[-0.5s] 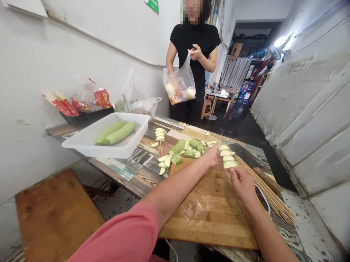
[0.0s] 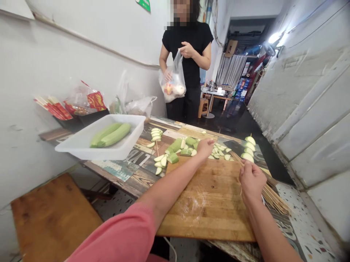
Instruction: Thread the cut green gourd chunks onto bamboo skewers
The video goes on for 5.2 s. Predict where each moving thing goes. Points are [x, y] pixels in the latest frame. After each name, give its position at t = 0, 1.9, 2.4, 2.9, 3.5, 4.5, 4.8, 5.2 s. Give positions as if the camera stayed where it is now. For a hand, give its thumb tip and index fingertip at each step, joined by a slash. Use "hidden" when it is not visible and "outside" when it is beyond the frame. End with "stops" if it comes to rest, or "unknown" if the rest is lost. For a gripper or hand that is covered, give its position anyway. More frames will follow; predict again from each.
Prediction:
bamboo skewer loaded with gourd slices: [248, 153] [161, 135] [148, 142] stops
half-moon gourd slice: [250, 140] [158, 130] [145, 138] stops
thin bamboo skewer: hidden hidden hidden hidden hidden [230, 166] [227, 171] [224, 161]
right hand: [246, 161]/[239, 160] [163, 138]/[164, 145] [154, 148]/[155, 148] unknown

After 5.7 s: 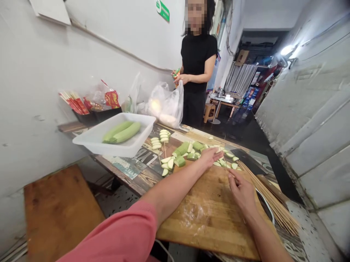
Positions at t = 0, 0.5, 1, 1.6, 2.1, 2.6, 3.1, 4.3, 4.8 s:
thin bamboo skewer: [230, 175] [227, 175] [228, 175] [227, 175] [227, 175] [228, 178] [230, 183] stops
right hand: [229, 176]/[227, 170] [229, 178]/[226, 172] [229, 177]/[226, 172] [228, 176]/[224, 172] [227, 176]/[223, 173] [226, 176]/[222, 176] [227, 175]/[222, 178] stops

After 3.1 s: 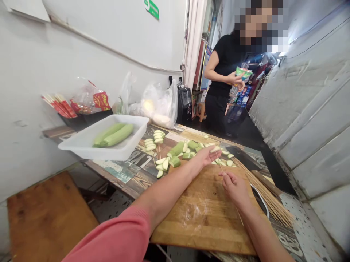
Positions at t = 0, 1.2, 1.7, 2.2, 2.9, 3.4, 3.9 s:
thin bamboo skewer: [225, 180] [225, 180] [226, 180] [226, 179] [232, 180] [234, 181] [234, 171]
half-moon gourd slice: hidden hidden [218, 153] [220, 156] [228, 162] [229, 164] [234, 162]
left hand: [215, 147]/[215, 148] [217, 149]/[217, 150] [217, 150]/[217, 151] [219, 153]/[219, 153] [227, 157]/[227, 157] [230, 159]/[230, 160] [213, 152]/[216, 152]
right hand: [222, 172]/[218, 175] [223, 174]/[219, 176] [224, 175]/[219, 177] [224, 174]/[219, 176] [230, 171]/[225, 173] [231, 171]/[227, 174] [235, 171]/[228, 171]

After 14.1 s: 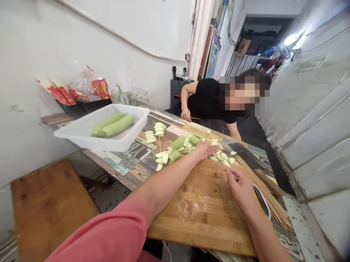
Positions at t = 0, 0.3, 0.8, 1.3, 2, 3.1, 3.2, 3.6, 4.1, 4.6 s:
thin bamboo skewer: [226, 167] [222, 167] [222, 167] [223, 167] [228, 166] [214, 224] [217, 218] [224, 209] [232, 201] [233, 202]
half-moon gourd slice: [226, 164] [222, 165] [222, 166] [223, 166] [228, 166] outside [220, 260] [228, 235] [235, 219] [236, 220]
half-moon gourd slice: [224, 156] [219, 158] [219, 159] [220, 159] [225, 157] [216, 237] [217, 229] [225, 211] [233, 202] [234, 203]
half-moon gourd slice: [214, 141] [213, 141] [213, 141] [213, 142] [217, 138] [204, 173] [210, 170] [221, 167] [230, 168] [232, 171]
left hand: [213, 142]/[214, 142] [209, 140]/[211, 140] [209, 140]/[210, 140] [210, 141]/[211, 140] [216, 135]/[217, 135] [198, 160]/[212, 161] [206, 159]/[216, 161] [221, 160]/[223, 162] [230, 163]/[230, 164] [233, 167]/[232, 168]
right hand: [225, 170]/[223, 172] [223, 172]/[220, 174] [223, 173]/[220, 174] [223, 173]/[220, 175] [231, 176]/[225, 175] outside outside [229, 261]/[216, 241] [233, 240]/[229, 230] [237, 236]/[227, 228]

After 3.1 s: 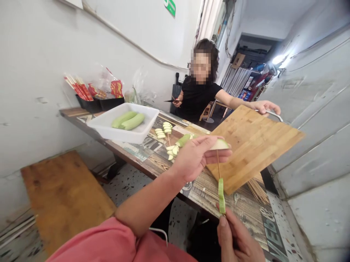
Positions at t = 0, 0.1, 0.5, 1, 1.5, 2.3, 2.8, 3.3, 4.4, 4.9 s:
thin bamboo skewer: [220, 182] [221, 181] [225, 178] [229, 177] [230, 178] [226, 178] [228, 180] [229, 179] [243, 169] [241, 169]
half-moon gourd slice: [222, 204] [223, 202] [227, 192] [230, 188] [231, 189] [227, 188] [229, 185] [229, 184] [244, 172] [241, 172]
half-moon gourd slice: [221, 188] [221, 186] [225, 179] [230, 178] [230, 179] [226, 179] [228, 176] [228, 174] [242, 166] [240, 166]
half-moon gourd slice: [219, 145] [221, 147] [224, 151] [228, 155] [229, 158] [227, 159] [227, 162] [229, 164] [240, 161] [238, 160]
left hand: [217, 137]/[224, 140] [219, 140]/[224, 142] [224, 147]/[224, 148] [228, 152]/[228, 152] [230, 155]/[229, 155] [227, 155]/[226, 157] [227, 159]/[226, 160] [231, 160]/[229, 162] [220, 142]/[218, 138] [219, 150]/[220, 150]
right hand: [222, 219]/[221, 208] [221, 216]/[219, 207] [228, 202]/[219, 198] [230, 198]/[226, 196] [232, 197]/[225, 196] [226, 198]/[223, 197] [229, 193]/[225, 195] [228, 191]/[223, 192] [243, 176]/[240, 178] [241, 176]/[238, 178]

